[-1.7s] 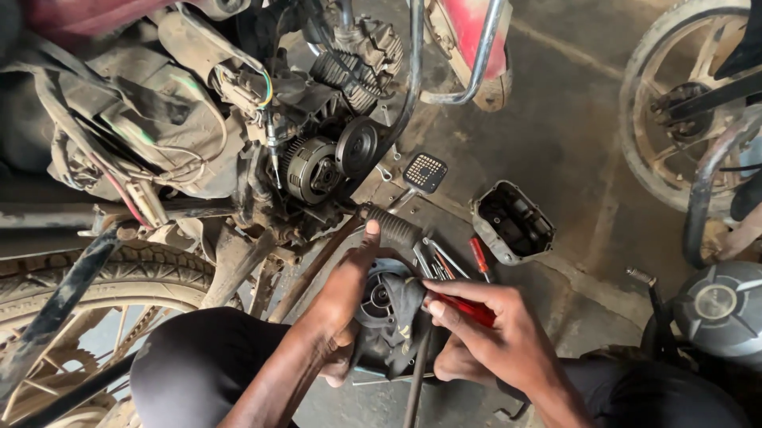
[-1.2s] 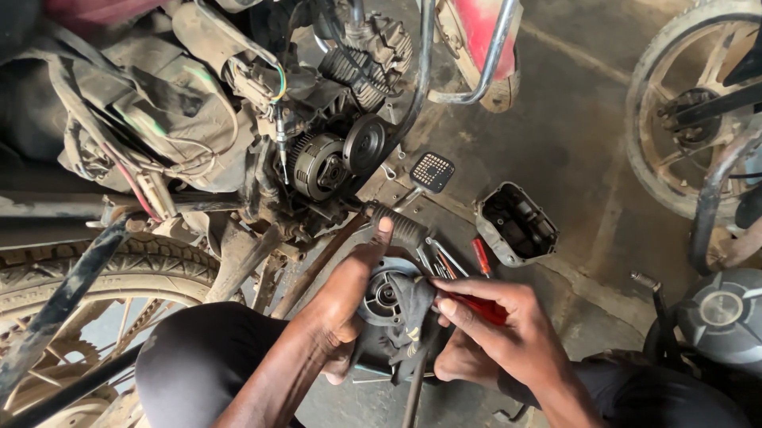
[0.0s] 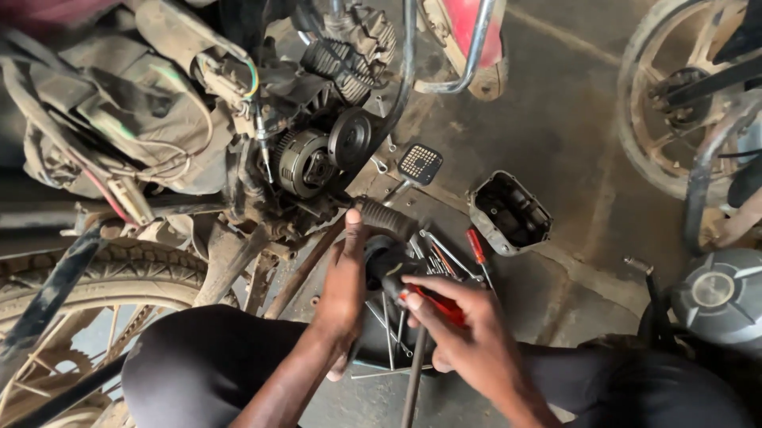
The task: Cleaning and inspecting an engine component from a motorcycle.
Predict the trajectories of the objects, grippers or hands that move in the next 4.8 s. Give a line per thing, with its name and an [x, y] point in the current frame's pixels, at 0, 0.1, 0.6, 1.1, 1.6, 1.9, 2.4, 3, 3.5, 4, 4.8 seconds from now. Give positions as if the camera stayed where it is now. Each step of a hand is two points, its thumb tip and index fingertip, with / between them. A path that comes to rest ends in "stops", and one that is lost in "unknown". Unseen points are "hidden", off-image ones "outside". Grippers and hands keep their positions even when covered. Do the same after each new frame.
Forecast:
round silver metal engine cover: [376, 259] [374, 251] [371, 267] [374, 270] [356, 259] [369, 259] [360, 274] [349, 267] [361, 285] [366, 280] [345, 268]
grey rag with yellow markings: [394, 271] [390, 263] [397, 260] [433, 285] [387, 280] [366, 309] [368, 317] [392, 330] [386, 325] [367, 323] [455, 291]
large red-handled screwdriver: [438, 304] [429, 301] [425, 299] [467, 325] [430, 340] [403, 341] [428, 347] [473, 343] [434, 364] [431, 361] [499, 316]
left hand: [347, 217]/[381, 231] [339, 215]/[383, 232] [339, 211]/[398, 225] [329, 205]/[406, 231] [317, 228]/[392, 232] [355, 243]/[393, 233] [315, 267]/[386, 243] [284, 222]/[364, 222] [392, 281]/[409, 255] [349, 258]/[392, 251] [285, 219]/[361, 215]
right hand: [410, 300]/[405, 279] [406, 295]/[401, 279] [404, 297]/[393, 276] [470, 326]/[454, 292] [404, 329]/[406, 292] [391, 338]/[396, 298] [416, 354]/[394, 326] [456, 347]/[443, 313] [410, 337]/[412, 306] [407, 332]/[408, 298] [515, 285]/[495, 268]

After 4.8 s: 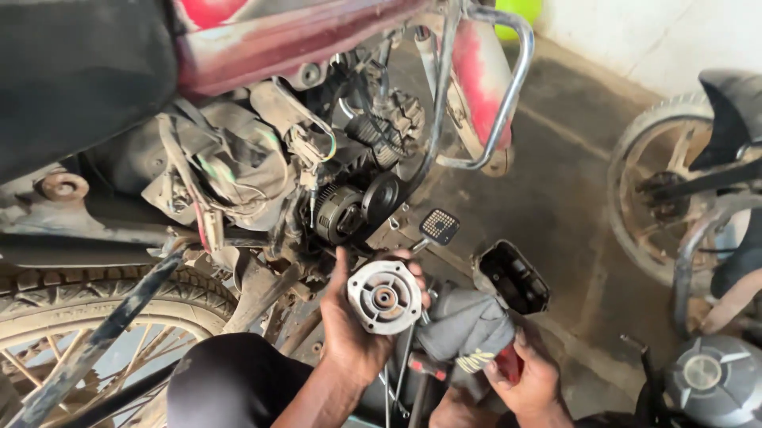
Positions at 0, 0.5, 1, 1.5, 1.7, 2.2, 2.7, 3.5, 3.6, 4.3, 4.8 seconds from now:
round silver metal engine cover: [385, 297] [410, 321] [380, 308] [384, 308] [380, 309] [385, 302] [394, 306] [369, 285] [373, 280] [375, 309] [377, 295]
grey rag with yellow markings: [467, 333] [464, 306] [429, 284] [435, 285] [428, 282] [433, 279] [424, 319] [386, 331] [383, 329] [372, 366] [377, 338]
large red-handled screwdriver: [507, 360] [490, 351] [416, 377] [412, 388] [401, 378] [495, 328] [483, 329] [428, 329] [422, 329] [429, 374] [421, 349]
left hand: [337, 250]/[403, 252] [365, 259]/[436, 283] [329, 254]/[406, 266] [334, 255]/[411, 267] [329, 256]/[405, 266] [338, 249]/[410, 261] [359, 250]/[418, 269] [341, 256]/[382, 256] [347, 258]/[381, 257] [338, 295]/[394, 280] [341, 281]/[390, 265]
right hand: [523, 331]/[504, 314] [497, 322]/[475, 310] [397, 413]/[398, 403] [392, 417]/[399, 411] [392, 384]/[399, 378] [483, 337]/[474, 312] [478, 339]/[467, 311] [419, 330]/[423, 299] [417, 333]/[421, 303] [427, 344]/[394, 373] [395, 363]/[396, 339]

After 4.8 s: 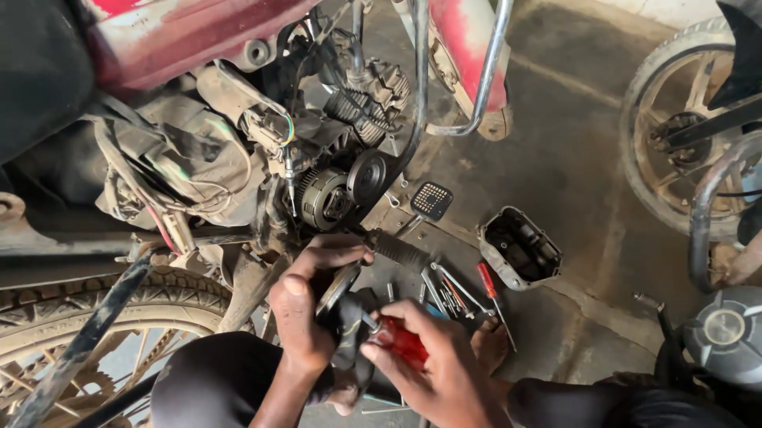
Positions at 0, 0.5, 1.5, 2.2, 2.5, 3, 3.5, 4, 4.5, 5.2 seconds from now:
round silver metal engine cover: [337, 289] [339, 292] [348, 289] [342, 296] [330, 292] [313, 288] [320, 290] [333, 300] [332, 293] [335, 287]
grey rag with yellow markings: [350, 333] [355, 343] [356, 358] [351, 352] [359, 347] [416, 320] [354, 336] [356, 360] [354, 323] [348, 321]
large red-handled screwdriver: [398, 340] [411, 368] [409, 362] [415, 375] [413, 383] [464, 365] [399, 370] [408, 379] [386, 347] [391, 347]
left hand: [287, 279]/[355, 254] [280, 292]/[356, 258] [303, 281]/[358, 260] [282, 301]/[365, 265] [241, 271]/[335, 255] [235, 255]/[314, 243] [238, 263]/[336, 247] [280, 307]/[345, 260] [274, 268]/[356, 262] [307, 277]/[346, 258]
right hand: [369, 358]/[372, 331] [395, 323]/[386, 344] [392, 321]/[384, 338] [394, 343]/[369, 334] [401, 334]/[372, 336] [450, 329]/[425, 340] [397, 329]/[372, 321] [398, 333]/[379, 364] [378, 343]/[367, 308] [367, 339]/[369, 292]

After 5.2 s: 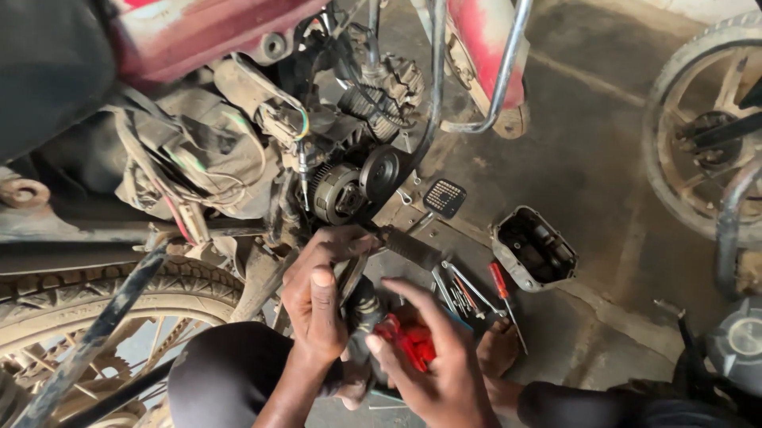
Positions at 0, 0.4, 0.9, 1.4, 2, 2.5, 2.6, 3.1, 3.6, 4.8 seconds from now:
round silver metal engine cover: [351, 281] [359, 286] [341, 280] [324, 275] [341, 275] [371, 276] [376, 278] [385, 283] [400, 299] [374, 295]
grey rag with yellow markings: [363, 315] [360, 332] [354, 335] [381, 331] [376, 316] [396, 299] [397, 296] [422, 296] [473, 288] [431, 301]
large red-handled screwdriver: [406, 342] [415, 353] [416, 371] [435, 374] [417, 368] [439, 322] [438, 321] [440, 335] [516, 286] [485, 318]
left hand: [324, 270]/[363, 252] [334, 274]/[368, 257] [274, 260]/[346, 245] [257, 241]/[323, 234] [278, 239]/[350, 232] [318, 232]/[384, 237] [327, 233]/[390, 241] [343, 242]/[407, 249] [394, 258]/[425, 278] [340, 230]/[408, 273]
right hand: [382, 334]/[384, 286] [387, 337]/[371, 303] [394, 320]/[369, 334] [424, 325]/[391, 314] [416, 316]/[382, 297] [419, 320]/[417, 277] [417, 318]/[416, 276] [442, 310]/[425, 297] [480, 275]/[479, 268] [483, 335]/[464, 307]

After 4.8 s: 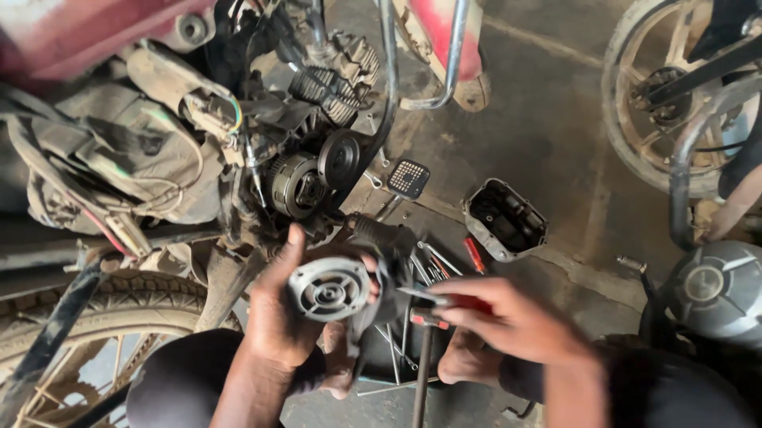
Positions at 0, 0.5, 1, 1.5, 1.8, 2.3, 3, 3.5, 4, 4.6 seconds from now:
round silver metal engine cover: [330, 290] [367, 327] [318, 301] [307, 274] [312, 263] [317, 262] [304, 276] [324, 272] [309, 280] [315, 276]
grey rag with yellow markings: [391, 291] [400, 259] [411, 293] [338, 312] [337, 302] [342, 297] [335, 312] [346, 299] [339, 308] [344, 298]
large red-handled screwdriver: [452, 301] [473, 270] [472, 284] [379, 304] [391, 298] [392, 320] [394, 354] [381, 322] [389, 333] [383, 324]
left hand: [287, 225]/[366, 264] [402, 333]/[413, 308] [296, 245]/[346, 273] [244, 226]/[324, 228] [278, 233]/[333, 235] [287, 242]/[320, 233] [247, 265]/[314, 240] [272, 236]/[342, 238] [276, 261]/[324, 245] [283, 258]/[327, 241]
right hand: [451, 317]/[431, 291] [451, 282]/[444, 253] [456, 296]/[444, 278] [369, 323]/[359, 306] [377, 315]/[364, 299] [358, 318]/[349, 300] [358, 314]/[346, 317] [371, 332]/[357, 311] [359, 323]/[358, 326] [361, 327]/[359, 296]

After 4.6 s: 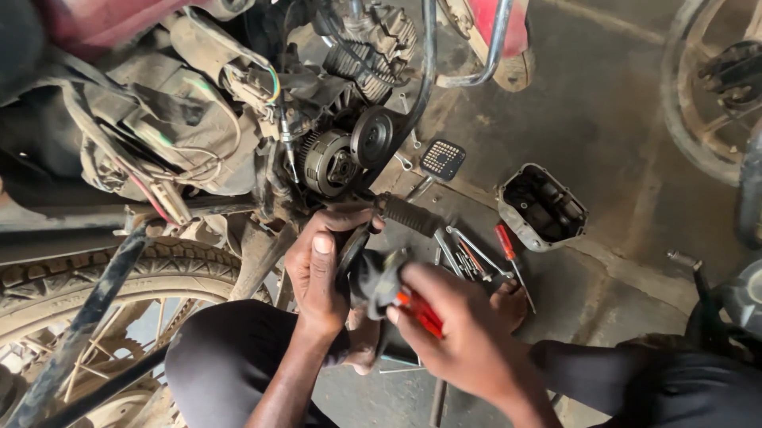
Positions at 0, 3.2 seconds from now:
left hand: [323, 236]/[365, 222] [276, 219]/[358, 204]

